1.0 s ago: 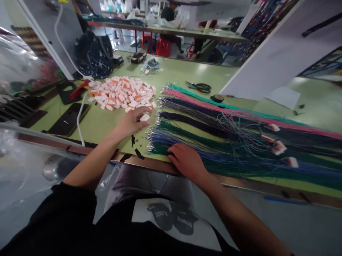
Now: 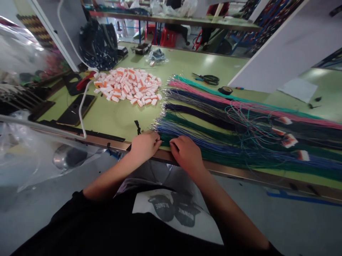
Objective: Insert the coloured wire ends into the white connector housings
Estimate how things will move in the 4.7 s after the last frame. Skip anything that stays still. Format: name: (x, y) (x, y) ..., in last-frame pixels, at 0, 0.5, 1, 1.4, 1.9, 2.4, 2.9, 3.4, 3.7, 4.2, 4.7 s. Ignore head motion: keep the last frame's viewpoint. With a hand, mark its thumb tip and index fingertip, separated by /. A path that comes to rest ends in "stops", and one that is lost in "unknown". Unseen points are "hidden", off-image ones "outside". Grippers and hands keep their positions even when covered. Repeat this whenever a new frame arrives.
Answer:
white and orange connector housing: hidden hidden hidden hidden (148, 133) (155, 137) (160, 137) (163, 138) (162, 138) (163, 140) (164, 137)
left hand: (158, 140)/(157, 141) (157, 141)/(160, 142) (158, 141)/(160, 143) (155, 141)/(159, 143) (155, 140)/(156, 131) (160, 141)/(160, 133) (160, 142)/(165, 132) (164, 140)/(166, 133) (162, 139)/(165, 136) (165, 139)/(167, 140) (165, 140)/(168, 135)
right hand: (171, 142)/(170, 144) (169, 141)/(167, 143) (171, 144)/(166, 144) (166, 143)/(165, 145) (170, 148)/(168, 149) (174, 142)/(170, 140) (174, 143)/(170, 147) (174, 144)/(170, 150) (172, 145)/(168, 149) (169, 147)/(165, 150) (180, 138)/(177, 140)

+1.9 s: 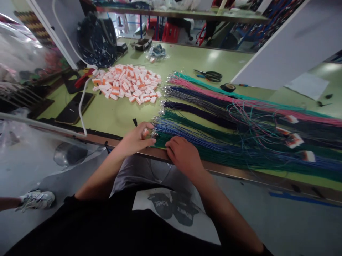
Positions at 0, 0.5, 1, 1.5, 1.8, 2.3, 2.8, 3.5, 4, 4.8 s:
white and orange connector housing: (146, 132) (152, 136) (157, 136) (160, 137) (159, 137) (160, 139) (161, 136) stops
blue wire: hidden hidden hidden hidden hidden hidden hidden (227, 141) (214, 147) (213, 152)
left hand: (152, 139)/(154, 130) (157, 140)/(158, 131) (157, 141)/(163, 131) (160, 140)/(164, 132) (159, 138)/(162, 135) (162, 138)/(164, 139) (162, 139)/(166, 134) (160, 142)/(164, 133) stops
right hand: (168, 147)/(166, 148) (171, 141)/(167, 139) (171, 142)/(167, 146) (171, 143)/(167, 149) (169, 144)/(165, 148) (166, 147)/(162, 149) (178, 137)/(175, 139) (191, 126)/(190, 127) (169, 138)/(167, 142) (170, 142)/(168, 145)

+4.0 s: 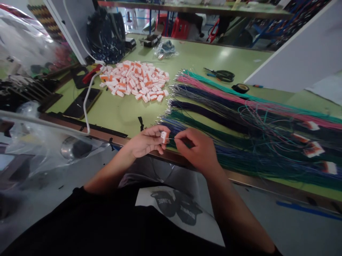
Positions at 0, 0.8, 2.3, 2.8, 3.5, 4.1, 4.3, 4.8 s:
blue wire: (224, 151) (222, 156) (191, 150) (190, 149) hidden hidden hidden hidden
green wire: hidden hidden (259, 135) (265, 138) (230, 148) (222, 152) (221, 152) (219, 156)
right hand: (176, 139)/(173, 142) (176, 143)/(174, 146) (221, 121)/(216, 119) (225, 123)/(222, 125) (181, 138)/(177, 139) (177, 142)/(175, 147) (176, 142)/(175, 148) (171, 142)/(170, 147)

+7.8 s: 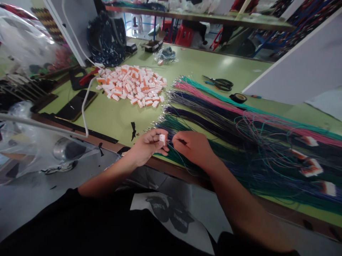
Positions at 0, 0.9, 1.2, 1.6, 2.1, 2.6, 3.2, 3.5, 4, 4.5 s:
white and orange connector housing: (162, 139) (165, 141) (166, 143) (168, 144) (171, 129) stops
grey wire: hidden (255, 130) (246, 127) (248, 128) (262, 131) (236, 133) (233, 133) (232, 133) (229, 134) (228, 134)
left hand: (168, 142)/(166, 134) (169, 144)/(169, 138) (170, 145)/(169, 140) (172, 148)/(173, 141) (173, 135)/(176, 126) (173, 132)/(176, 123) (172, 131)/(176, 122) (171, 131)/(176, 122) (172, 131)/(178, 124) (173, 132)/(178, 124)
right hand: (175, 139)/(176, 147) (211, 114)/(205, 118) (207, 113)/(203, 113) (211, 112)/(207, 111) (202, 117)/(196, 115) (187, 125)/(184, 127) (187, 128)/(186, 131) (186, 128)/(186, 131) (183, 129)/(183, 131) (182, 129)/(182, 132)

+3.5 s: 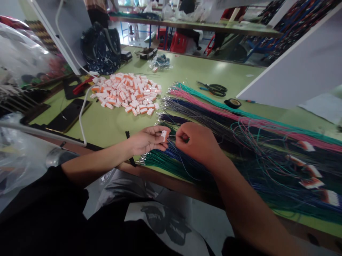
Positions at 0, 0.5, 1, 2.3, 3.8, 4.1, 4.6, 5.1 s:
white and orange connector housing: (164, 135) (165, 136) (166, 137) (169, 141) (168, 137) (169, 137) (169, 139) (170, 140)
dark navy wire: hidden hidden hidden (257, 133) (230, 144) (227, 144) (224, 147) (230, 150)
left hand: (165, 140)/(170, 131) (166, 141)/(171, 132) (167, 142)/(172, 133) (171, 146)/(175, 138) (171, 142)/(171, 133) (171, 141)/(171, 133) (174, 143)/(171, 136) (176, 145)/(173, 137)
right hand: (180, 137)/(180, 140) (177, 138)/(177, 141) (176, 139)/(176, 142) (218, 116)/(214, 117) (184, 136)/(180, 141) (182, 136)/(179, 142) (176, 138)/(174, 144) (177, 138)/(175, 144)

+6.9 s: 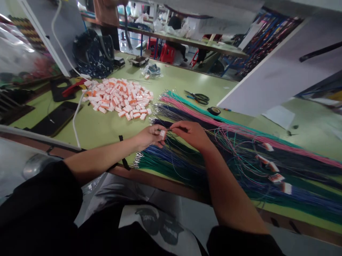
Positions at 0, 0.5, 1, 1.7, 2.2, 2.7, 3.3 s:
pink wire: (215, 130) (212, 133) (211, 132) stops
left hand: (166, 138)/(166, 131) (166, 139)/(166, 132) (165, 139)/(166, 132) (165, 141)/(170, 134) stops
right hand: (174, 129)/(169, 130) (177, 132)/(176, 136) (174, 133)/(172, 138) (172, 137)/(171, 140) (171, 137)/(170, 140) (170, 136)/(170, 139) (168, 137)/(169, 141)

